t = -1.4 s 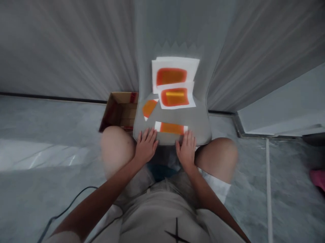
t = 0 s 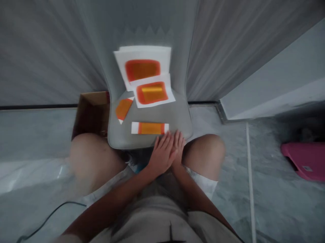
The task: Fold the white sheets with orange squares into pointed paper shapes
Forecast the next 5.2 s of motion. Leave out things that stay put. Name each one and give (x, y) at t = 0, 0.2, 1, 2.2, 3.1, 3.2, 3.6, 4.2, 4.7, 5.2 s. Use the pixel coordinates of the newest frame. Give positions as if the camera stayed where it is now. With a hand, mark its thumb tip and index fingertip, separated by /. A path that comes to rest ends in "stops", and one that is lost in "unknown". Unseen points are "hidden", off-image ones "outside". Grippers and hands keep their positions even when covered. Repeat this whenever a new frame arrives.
folded white paper with orange square: (150, 128) (150, 128) (150, 128) (150, 128) (151, 131) (151, 128) (142, 138) (151, 130) (153, 125) (153, 124)

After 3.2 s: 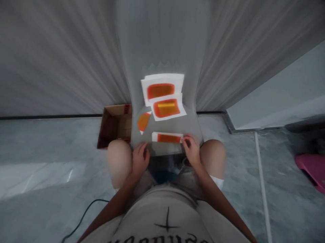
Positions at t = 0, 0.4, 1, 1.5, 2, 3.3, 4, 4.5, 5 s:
folded white paper with orange square: (168, 138) (160, 146) (167, 139) (168, 135) stops
left hand: (147, 150)/(148, 143) (147, 150)/(142, 141) (155, 148)/(158, 140) (160, 143)/(162, 138) (160, 141)/(162, 138) (165, 144)/(169, 135) (164, 146)/(168, 138) stops
right hand: (183, 140)/(182, 139) (174, 155)/(170, 154) (177, 141)/(178, 132) (174, 142)/(175, 133) (177, 142)/(175, 138) (172, 143)/(170, 135) stops

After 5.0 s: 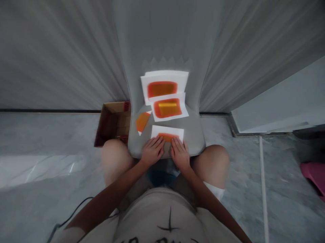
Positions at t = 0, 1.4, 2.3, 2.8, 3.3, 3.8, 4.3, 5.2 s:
folded white paper with orange square: (168, 134) (168, 135) (168, 135) (168, 134) (169, 136) (166, 141) (163, 142) (167, 142)
left hand: (162, 147)/(167, 140) (158, 148)/(158, 138) (158, 148)/(156, 136) (159, 148)/(156, 136) (160, 150)/(159, 140) (164, 155)/(166, 144) (156, 153)/(160, 149) (167, 146)/(170, 136)
right hand: (172, 147)/(171, 138) (175, 150)/(178, 140) (173, 149)/(178, 139) (179, 136)/(184, 126) (179, 133)/(178, 129) (178, 138)/(171, 141) (162, 147)/(161, 143) (179, 140)/(182, 136)

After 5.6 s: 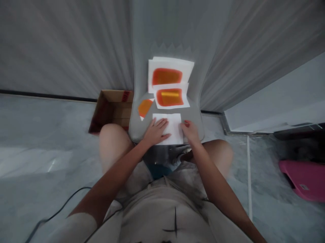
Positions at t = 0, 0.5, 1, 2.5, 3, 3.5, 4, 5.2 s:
left hand: (170, 133)/(169, 122) (168, 128)/(170, 121) stops
right hand: (180, 123)/(182, 121) (181, 124)/(181, 124) (179, 130)/(182, 133) (170, 131)/(169, 123) (168, 133)/(167, 124) stops

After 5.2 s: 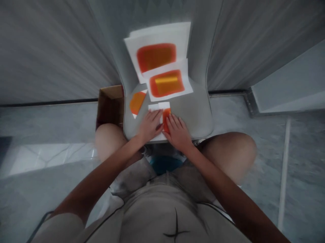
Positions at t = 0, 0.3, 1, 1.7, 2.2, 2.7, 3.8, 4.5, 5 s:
left hand: (163, 124)/(164, 111) (171, 122)/(176, 112) (172, 113)/(173, 102) (168, 122)/(169, 112) (167, 118)/(169, 110) (165, 117)/(166, 115) (164, 120)/(162, 105) stops
right hand: (163, 131)/(165, 118) (163, 132)/(165, 120) (164, 134)/(166, 119) (172, 107)/(173, 109) (172, 103)/(173, 105) (168, 104)/(166, 102) (167, 114)/(162, 113) (167, 115)/(162, 114) (167, 115)/(162, 115)

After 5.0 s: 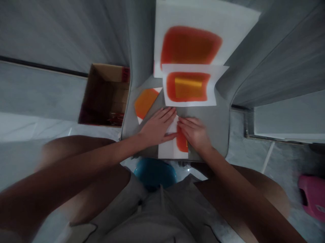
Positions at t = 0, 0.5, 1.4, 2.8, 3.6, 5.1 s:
folded white paper with orange square: (173, 136) (173, 136) (174, 136) (173, 137) (173, 137) (174, 145)
left hand: (178, 133)/(178, 113) (178, 135)/(178, 113) (179, 135)/(177, 113) (178, 136)/(178, 113) (179, 136)/(179, 113) (181, 125)/(174, 128)
right hand: (181, 126)/(174, 124) (184, 126)/(177, 120) (184, 118)/(180, 121) (186, 126)/(186, 122) (181, 119)/(185, 125) (177, 130)/(178, 134)

